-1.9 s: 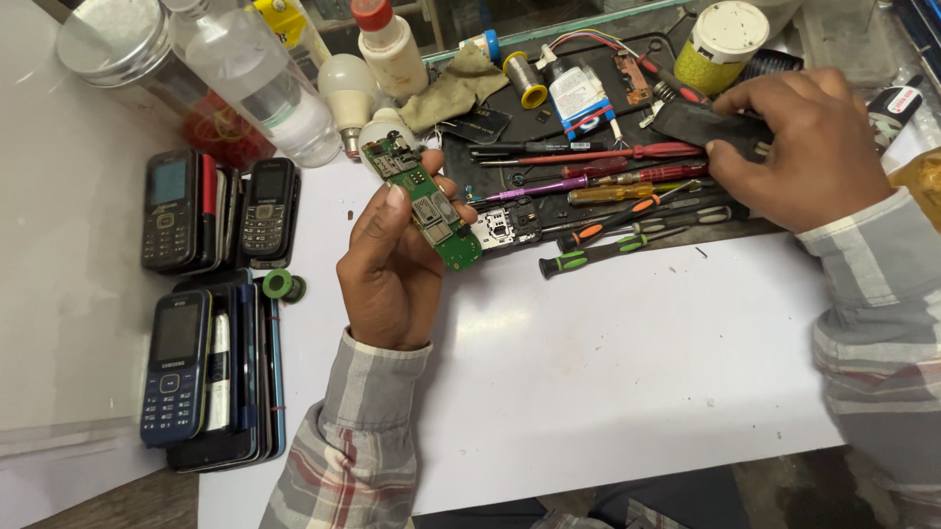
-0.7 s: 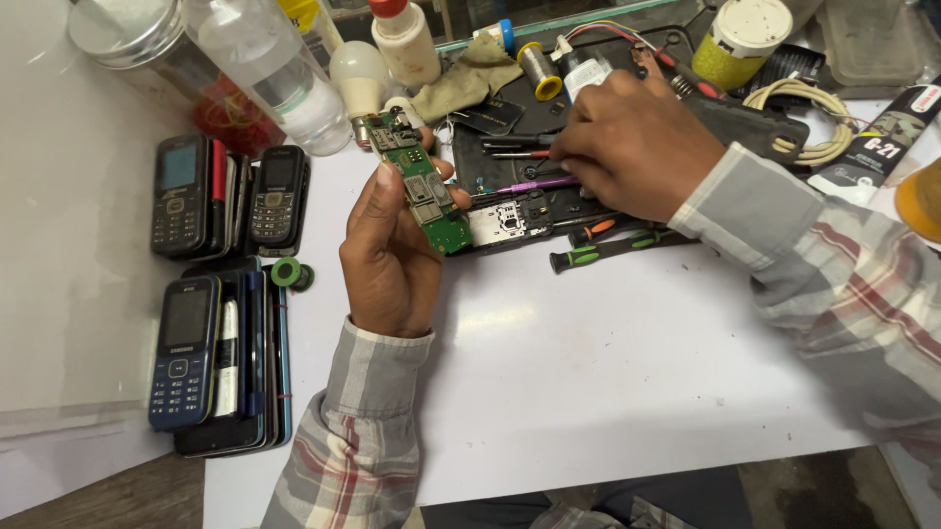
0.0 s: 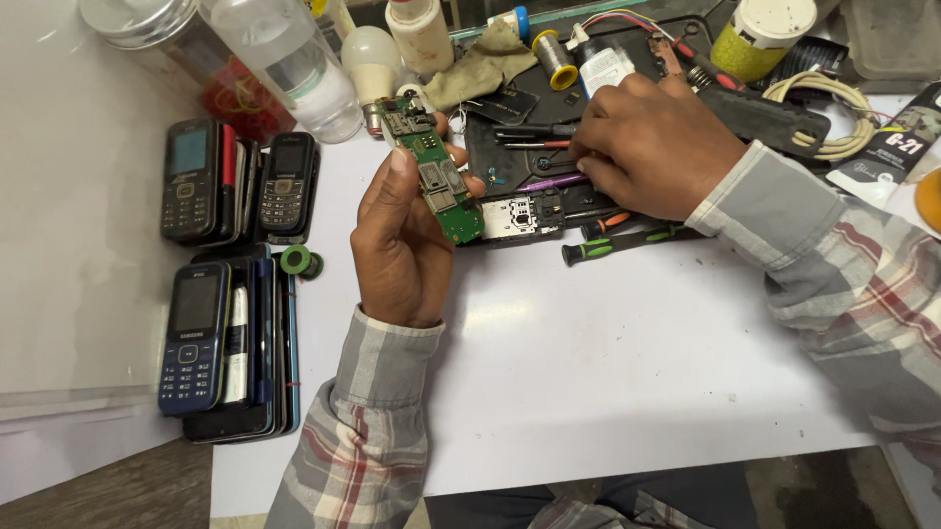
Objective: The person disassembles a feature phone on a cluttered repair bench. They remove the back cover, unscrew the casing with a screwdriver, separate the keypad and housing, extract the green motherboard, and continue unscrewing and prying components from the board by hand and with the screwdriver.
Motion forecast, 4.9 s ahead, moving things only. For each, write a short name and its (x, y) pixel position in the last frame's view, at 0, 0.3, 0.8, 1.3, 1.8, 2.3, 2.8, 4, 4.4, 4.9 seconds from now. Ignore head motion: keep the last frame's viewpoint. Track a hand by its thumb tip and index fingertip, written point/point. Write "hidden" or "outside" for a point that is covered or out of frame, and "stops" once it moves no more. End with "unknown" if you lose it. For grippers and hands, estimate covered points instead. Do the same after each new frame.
green phone motherboard: (432, 169) (405, 162) (398, 161) (419, 169) (435, 175) (440, 174) (503, 200) (541, 220) (549, 222) (541, 223)
orange and black screwdriver: (609, 222) (609, 222) (609, 222) (609, 222) (609, 222) (682, 219) (792, 106) (748, 146) (711, 175) (699, 187)
purple screwdriver: (547, 182) (544, 184) (602, 95) (577, 172) (605, 167) stops
small square metal shield: (432, 176) (404, 169) (398, 169) (418, 177) (432, 182) (439, 183) hidden (532, 228) (536, 235) (529, 239)
left hand: (391, 157)/(436, 126) (358, 153)/(408, 113) (352, 151)/(402, 113) (377, 156)/(423, 122) (395, 160)/(442, 128) (403, 161)/(449, 130) (481, 207)/(515, 152) (520, 208)/(557, 190) (551, 242)/(558, 179) (568, 252)/(554, 179)
right hand: (590, 172)/(587, 162) (587, 185)/(589, 173) (640, 122)/(650, 105) (614, 169)/(612, 154) (763, 156)/(750, 134) (690, 210)/(686, 189) (727, 138)/(712, 101) (640, 186)/(642, 164) (612, 217)/(624, 193) (601, 234)/(611, 207)

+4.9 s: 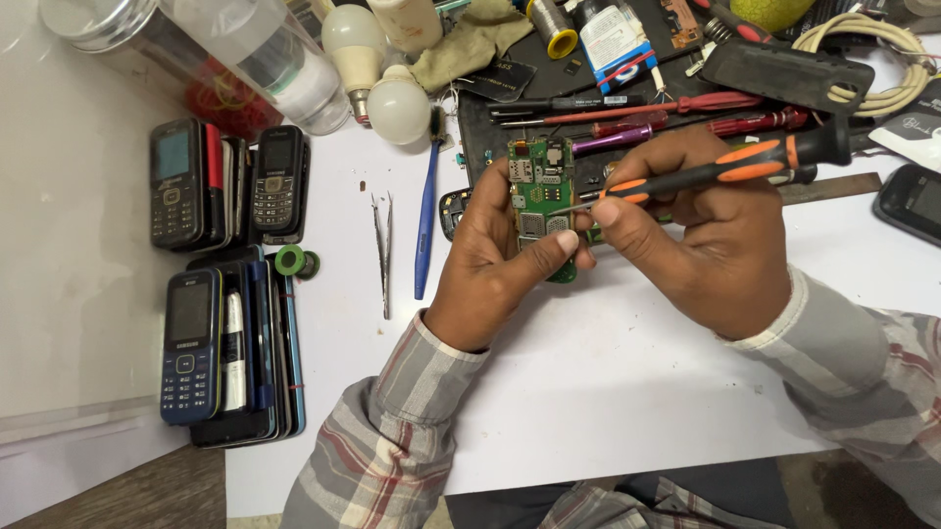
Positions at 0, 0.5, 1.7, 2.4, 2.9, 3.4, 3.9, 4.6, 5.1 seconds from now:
orange and black screwdriver: (709, 172) (701, 178) (689, 171) (673, 157) (684, 189) (685, 187) (672, 162) (685, 149) (676, 158)
left hand: (575, 238)/(556, 158) (572, 234)/(557, 169) (572, 220)/(559, 169) (569, 223)/(561, 177) (567, 217)/(557, 170) (574, 222)/(559, 172) (572, 225)/(559, 180) (579, 233)/(558, 187) (591, 245)/(575, 195)
right hand: (609, 217)/(620, 185) (607, 218)/(617, 189) (606, 200)/(612, 182) (605, 186)/(606, 179) (598, 204)/(615, 189) (595, 207)/(609, 194) (601, 193)/(606, 197) (639, 157)/(626, 170) (633, 160)/(631, 168)

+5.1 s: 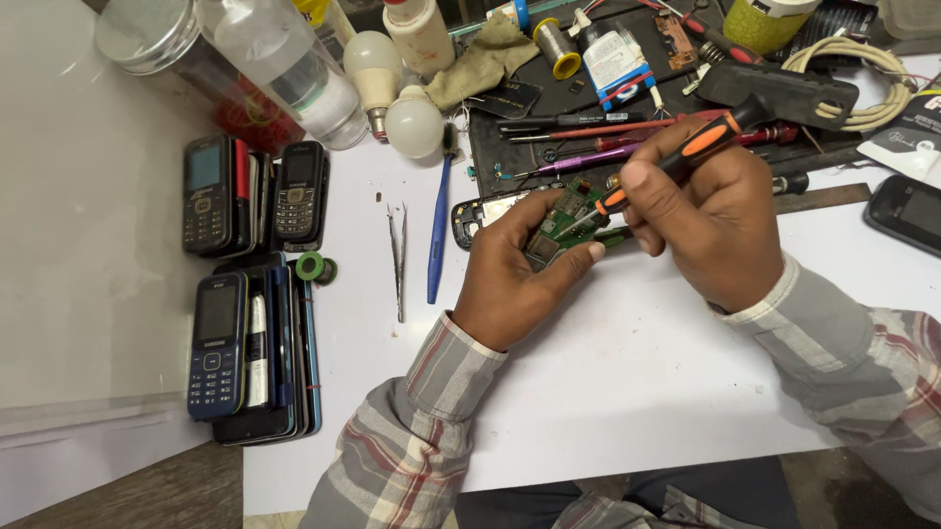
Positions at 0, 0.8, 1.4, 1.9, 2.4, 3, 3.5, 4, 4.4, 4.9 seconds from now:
green phone motherboard: (565, 223) (572, 237) (572, 244) (549, 214) (551, 207) (557, 216) (552, 213) (549, 211) (552, 211) (560, 204)
orange and black screwdriver: (673, 165) (656, 166) (651, 168) (723, 136) (709, 162) (712, 212) (697, 197) (685, 182) (731, 141) (582, 227)
small square metal shield: (544, 247) (546, 258) (549, 262) (537, 224) (545, 221) (549, 233) (544, 233) (540, 234) (544, 228) hidden
left hand: (596, 252)/(581, 206) (603, 258)/(590, 225) (607, 264)/(596, 229) (559, 245)/(564, 181) (567, 237)/(564, 166) (572, 250)/(572, 190) (576, 233)/(568, 196) (577, 227)/(567, 193) (564, 251)/(563, 184) (554, 269)/(563, 174)
right hand: (636, 172)/(634, 180) (627, 167)/(638, 193) (628, 160)/(640, 191) (702, 126)/(672, 147) (657, 165)/(653, 173) (637, 222)/(660, 200) (625, 207)/(638, 199) (640, 182)/(641, 193) (686, 137)/(665, 161) (579, 254)/(567, 209)

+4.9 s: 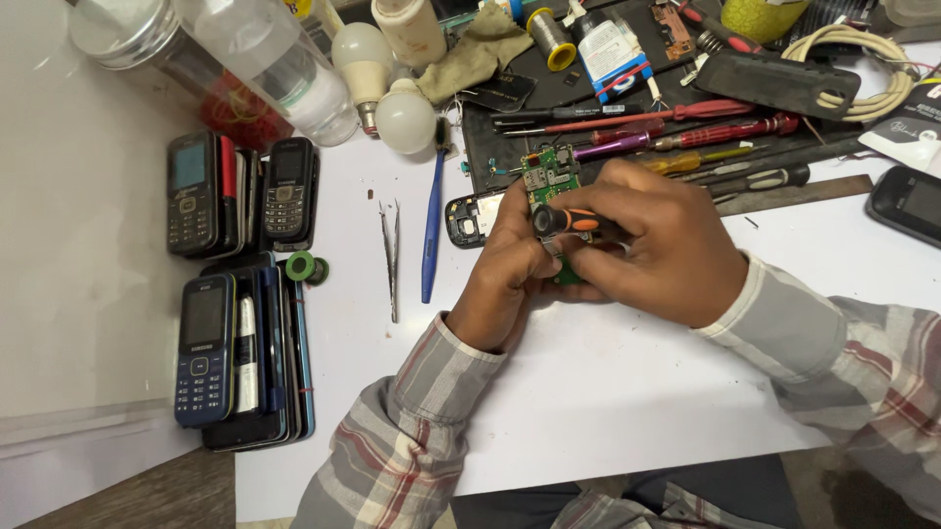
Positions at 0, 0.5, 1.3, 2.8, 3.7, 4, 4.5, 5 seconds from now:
green phone motherboard: (554, 198) (528, 201) (467, 185) (524, 200) (551, 191) (552, 194) (494, 161) (450, 162)
orange and black screwdriver: (576, 222) (619, 187) (622, 207) (725, 160) (754, 153) (751, 153) (781, 99) (602, 199)
left hand: (549, 265)/(557, 168) (503, 197)/(531, 162) (430, 166)/(467, 140) (535, 230)/(546, 181) (513, 197)/(572, 166) (515, 194)/(578, 177) (474, 176)/(499, 131) (457, 192)/(445, 122)
right hand: (574, 249)/(561, 203) (591, 256)/(589, 232) (603, 233)/(589, 214) (642, 192)/(639, 169) (661, 182)/(660, 172) (660, 183)/(655, 170) (730, 108)/(709, 134) (610, 247)/(613, 207)

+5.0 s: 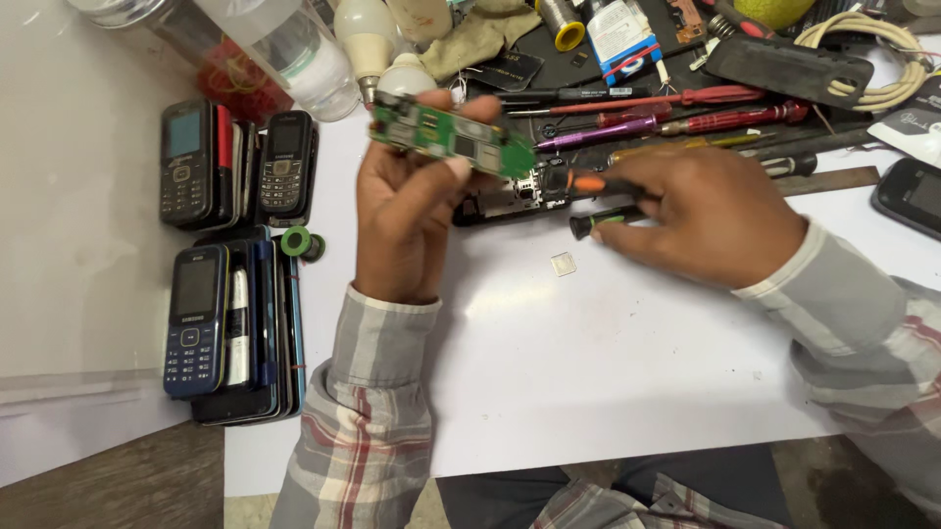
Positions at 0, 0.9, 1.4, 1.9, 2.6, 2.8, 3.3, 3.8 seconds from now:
green phone motherboard: (450, 138) (380, 119) (397, 125) (382, 117) (396, 122) (398, 121) (436, 137) (556, 214)
orange and black screwdriver: (603, 184) (521, 144) (540, 107) (558, 71) hidden hidden hidden (629, 165)
black phone housing with metal plate: (512, 191) (497, 173) (516, 145) (534, 119) stops
black metal board holder: (522, 215) (522, 215) (522, 215) (522, 215) (522, 215) (467, 195) (485, 206) (568, 220)
left hand: (456, 169)/(446, 96) (385, 146)/(359, 74) (399, 155)/(384, 74) (387, 153)/(367, 77) (402, 157)/(380, 83) (404, 157)/(385, 82) (426, 180)/(391, 67) (558, 256)/(535, 173)
right hand: (610, 232)/(614, 192) (553, 199)/(535, 130) (477, 147)/(470, 99) (583, 142)/(602, 83) (464, 134)/(473, 114) (463, 136)/(474, 114) (551, 207)/(564, 184) (612, 234)/(591, 189)

